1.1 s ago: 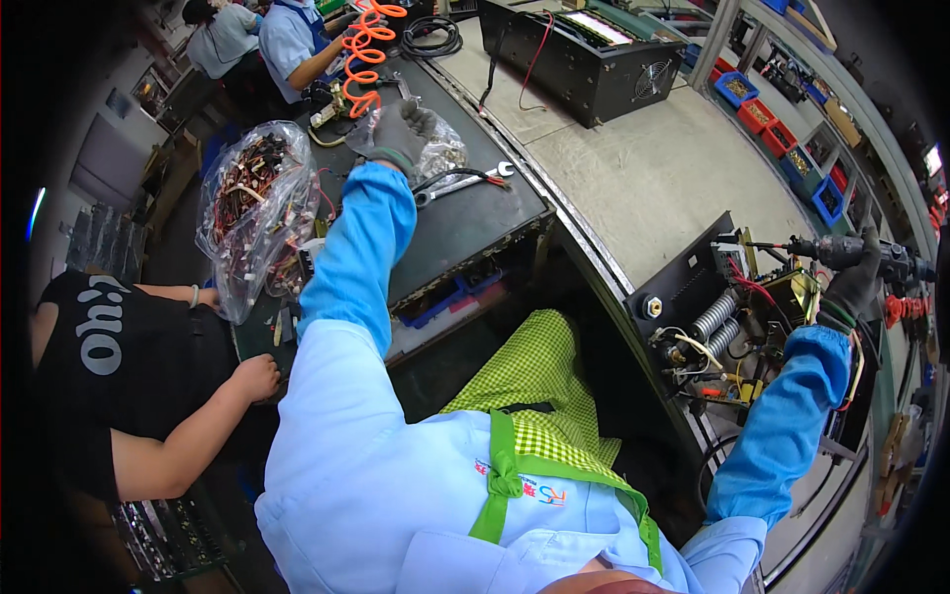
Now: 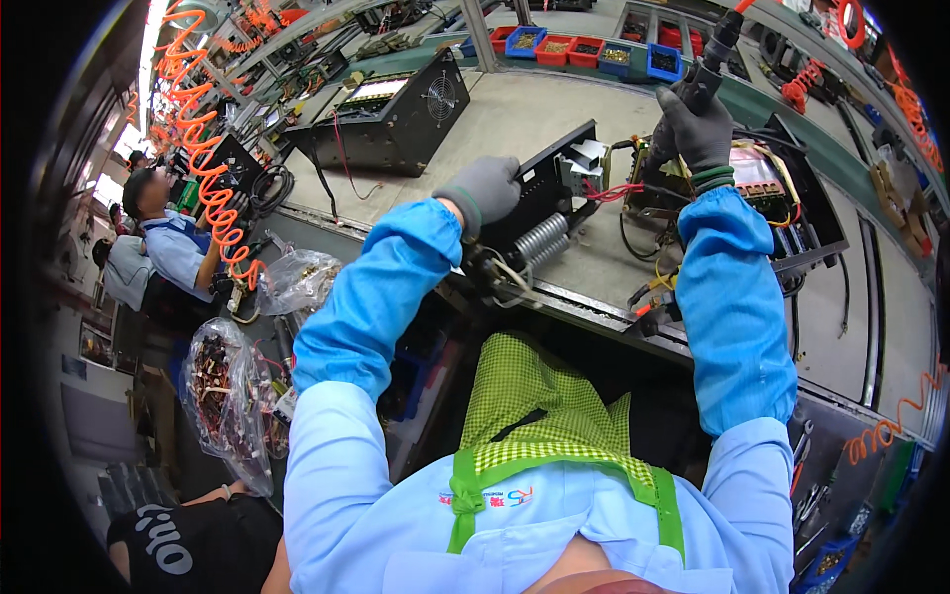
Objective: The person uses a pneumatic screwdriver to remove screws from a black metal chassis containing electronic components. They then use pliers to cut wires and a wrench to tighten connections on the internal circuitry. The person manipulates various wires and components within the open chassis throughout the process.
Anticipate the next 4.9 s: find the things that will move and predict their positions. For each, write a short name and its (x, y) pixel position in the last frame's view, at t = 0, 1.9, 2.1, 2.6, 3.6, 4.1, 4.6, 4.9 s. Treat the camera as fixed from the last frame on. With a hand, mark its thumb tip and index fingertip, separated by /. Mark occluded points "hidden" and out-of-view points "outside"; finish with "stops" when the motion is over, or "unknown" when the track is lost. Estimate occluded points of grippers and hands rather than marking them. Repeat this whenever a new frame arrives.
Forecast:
black pneumatic screwdriver: (695, 92) (658, 113) (655, 114) (670, 112) (634, 108) (654, 107) (654, 92) (676, 85)
black panel with silver coils: (534, 215) (501, 154) (501, 154) (502, 196) (281, 395) (254, 419) (218, 448) (188, 463)
small dark flat piece: hidden hidden (482, 105) (524, 157) (271, 391) (235, 436) hidden hidden
left hand: (515, 185)/(512, 179) (476, 119)/(458, 116) (483, 114)/(478, 118) (522, 164)/(523, 169) (284, 400)/(272, 393) (244, 442)/(237, 440) (220, 476)/(214, 475) (292, 425)/(263, 431)
right hand: (660, 94)/(669, 99) (617, 137)/(628, 116) (615, 138)/(625, 116) (639, 118)/(645, 103) (613, 100)/(620, 108) (632, 99)/(639, 107) (631, 85)/(640, 88) (645, 88)/(662, 82)

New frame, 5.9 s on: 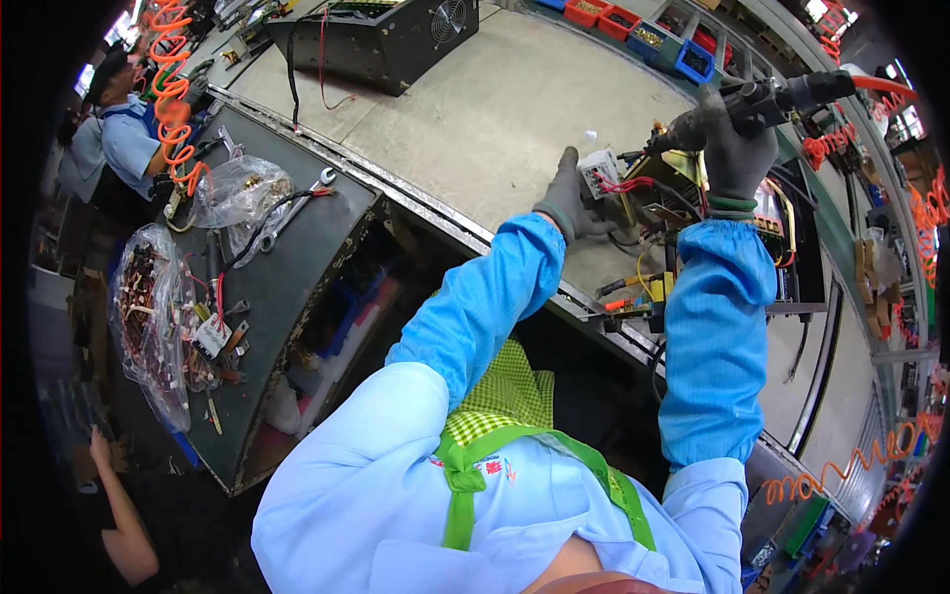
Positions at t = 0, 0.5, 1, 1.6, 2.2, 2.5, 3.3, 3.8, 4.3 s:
black pneumatic screwdriver: (742, 113) (736, 113) (746, 117) (755, 116) (750, 92) (678, 83) (650, 83) (660, 82) (695, 93)
white circuit breaker: (598, 174) (599, 145) (597, 157) (597, 163) (615, 188) (622, 194) (633, 195) (629, 195) (625, 193)
left hand: (572, 153)/(604, 170) (594, 143)/(589, 136) (596, 159)/(586, 151) (584, 163)/(591, 167) (622, 217)/(587, 181) (631, 225)/(598, 188) (641, 229)/(617, 185) (636, 229)/(611, 187) (634, 226)/(604, 185)
right hand: (701, 91)/(722, 85) (702, 92)/(720, 88) (713, 91)/(732, 84) (718, 91)/(734, 90) (720, 79)/(726, 61) (629, 89)/(646, 80) (605, 99)/(616, 76) (617, 94)/(633, 78) (643, 105)/(661, 95)

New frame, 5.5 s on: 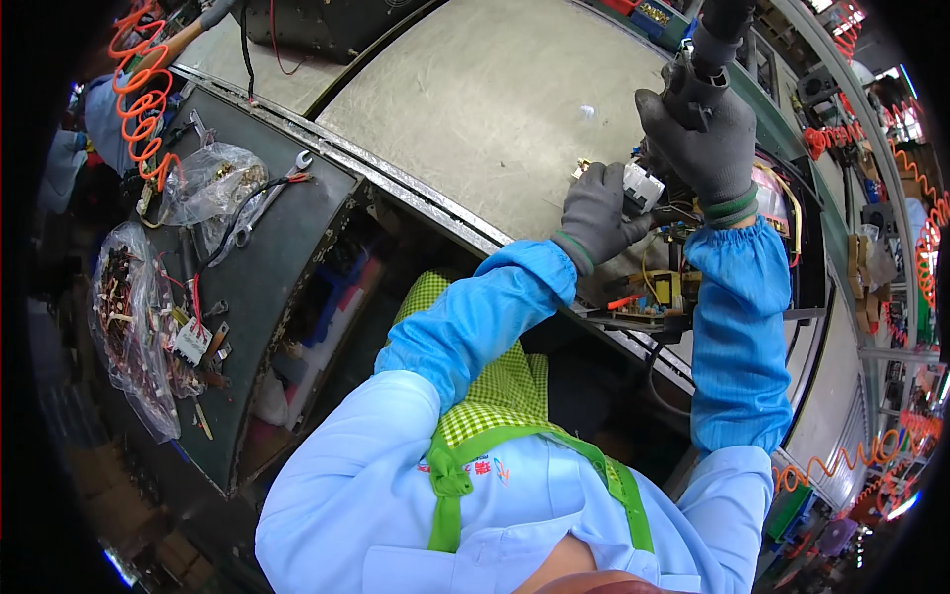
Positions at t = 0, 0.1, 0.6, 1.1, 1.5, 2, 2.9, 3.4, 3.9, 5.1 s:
black pneumatic screwdriver: (695, 86) (700, 82) (769, 110) (720, 108) (699, 95) (836, 193) (718, 505) (708, 516) (709, 510) (703, 522)
white circuit breaker: (641, 187) (639, 188) (628, 190) (630, 195) (634, 201) (597, 186) (603, 177) (602, 188) (601, 201) (601, 201)
left hand: (642, 219)/(621, 175) (642, 220)/(620, 176) (635, 223)/(604, 162) (642, 226)/(616, 169) (646, 230)/(617, 180) (605, 194)/(562, 162) (590, 172)/(564, 155) (662, 190)/(659, 192) (641, 188)/(638, 166) (557, 215)/(556, 159)
right hand: (643, 100)/(662, 75) (647, 96)/(667, 73) (707, 101)/(730, 74) (658, 113)/(679, 102) (640, 111)/(658, 90) (844, 178)/(853, 154) (695, 514)/(720, 514) (721, 512)/(735, 514) (702, 516)/(714, 514) (680, 496)/(684, 499)

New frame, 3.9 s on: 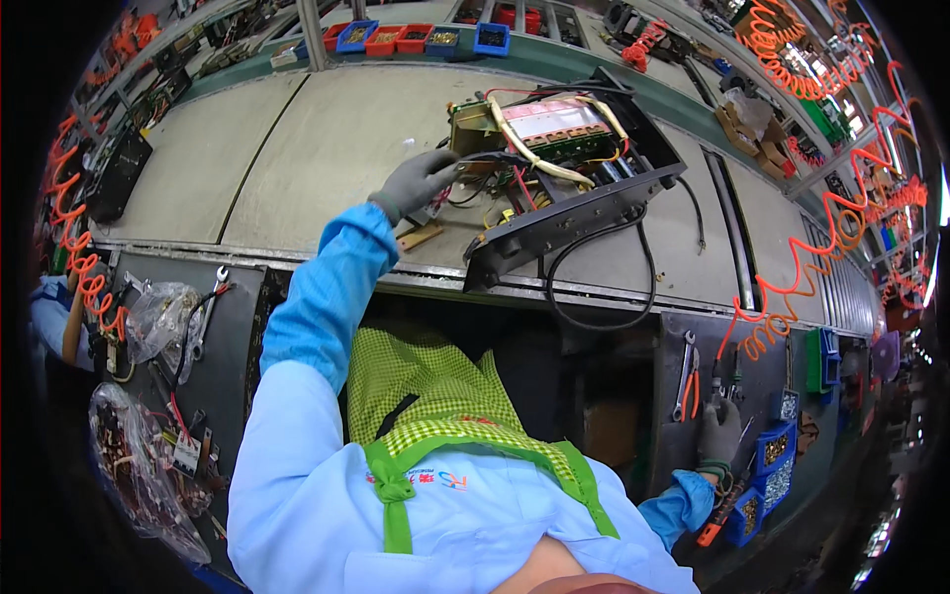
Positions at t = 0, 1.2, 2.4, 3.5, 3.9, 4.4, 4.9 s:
orange-handled pliers: (692, 389) (690, 380) (525, 222) (539, 134) (540, 122) (531, 130) (529, 140)
left hand: (453, 172)/(449, 159) (415, 232)/(393, 191) (529, 185)/(547, 191) (546, 261)/(544, 202) (547, 259)/(546, 201) (551, 263)/(546, 202) (548, 268)/(542, 206)
right hand: (711, 406)/(724, 399) (677, 403)/(686, 405) (532, 225)/(540, 197) (574, 148)/(558, 134) (570, 128)/(553, 119) (557, 139)/(549, 127) (543, 153)/(557, 144)

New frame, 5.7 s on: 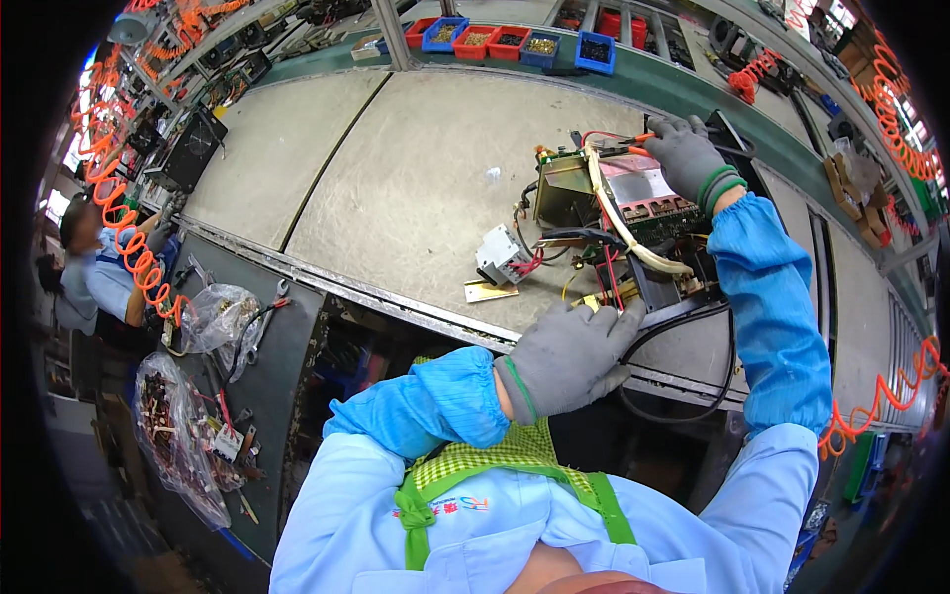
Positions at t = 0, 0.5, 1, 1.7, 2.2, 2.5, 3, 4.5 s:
orange-handled pliers: (632, 146) (634, 151) (627, 151) (689, 204) (668, 230) hidden hidden (674, 239)
left hand: (620, 374)/(634, 307) (621, 375)/(634, 307) (623, 376)/(634, 307) (619, 366)/(633, 302) (622, 360)/(630, 306) (629, 356)/(633, 304) (626, 360)/(639, 304) (633, 353)/(646, 293)
right hand: (670, 160)/(654, 150) (664, 165)/(650, 154) (641, 168)/(652, 152) (717, 210)/(702, 198) (707, 221)/(671, 185) (698, 208)/(658, 173) (694, 216)/(659, 173) (688, 252)/(710, 240)

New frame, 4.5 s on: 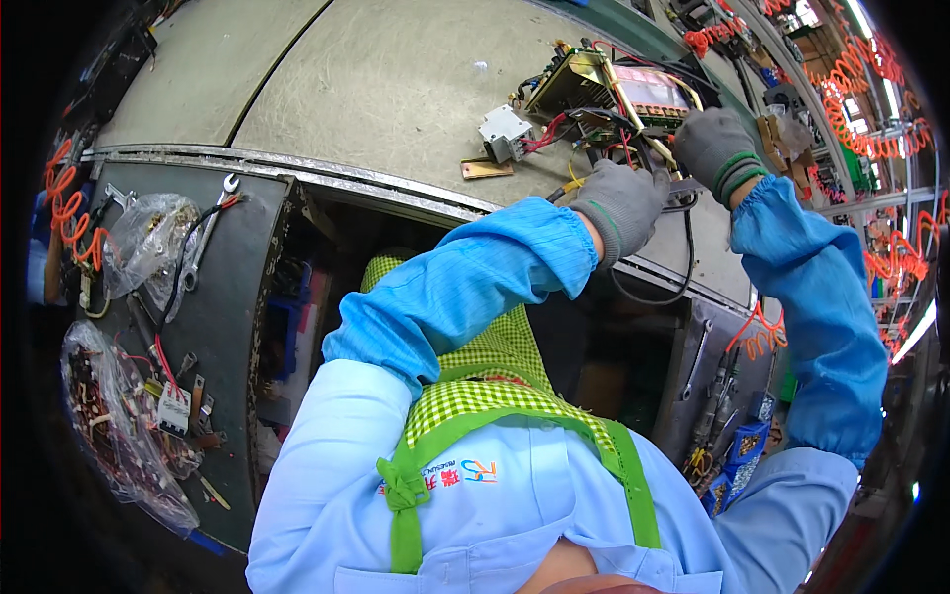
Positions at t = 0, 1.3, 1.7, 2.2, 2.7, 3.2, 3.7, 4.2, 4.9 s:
orange-handled pliers: (669, 138) (721, 140) (744, 154) (731, 153) (721, 138) (718, 140) (720, 149) (718, 152) (736, 339)
cream-sleeved wire bundle: (692, 97) (692, 97) (708, 121) (689, 130) (685, 125) (688, 125) stops
left hand: (644, 225)/(652, 175) (644, 234)/(650, 183) (701, 143)/(702, 120) (690, 125)/(690, 116) (689, 123)/(685, 114) (691, 123)/(684, 114) (693, 127)/(688, 115) (691, 127)/(689, 118) (686, 121)/(692, 112)
right hand: (683, 149)/(699, 143) (743, 152)/(742, 143) (759, 174)/(756, 159) (752, 167)/(749, 158) (746, 151)/(738, 141) (738, 148)/(742, 144) (720, 160)/(734, 165) (729, 165)/(739, 169) (780, 342)/(783, 338)

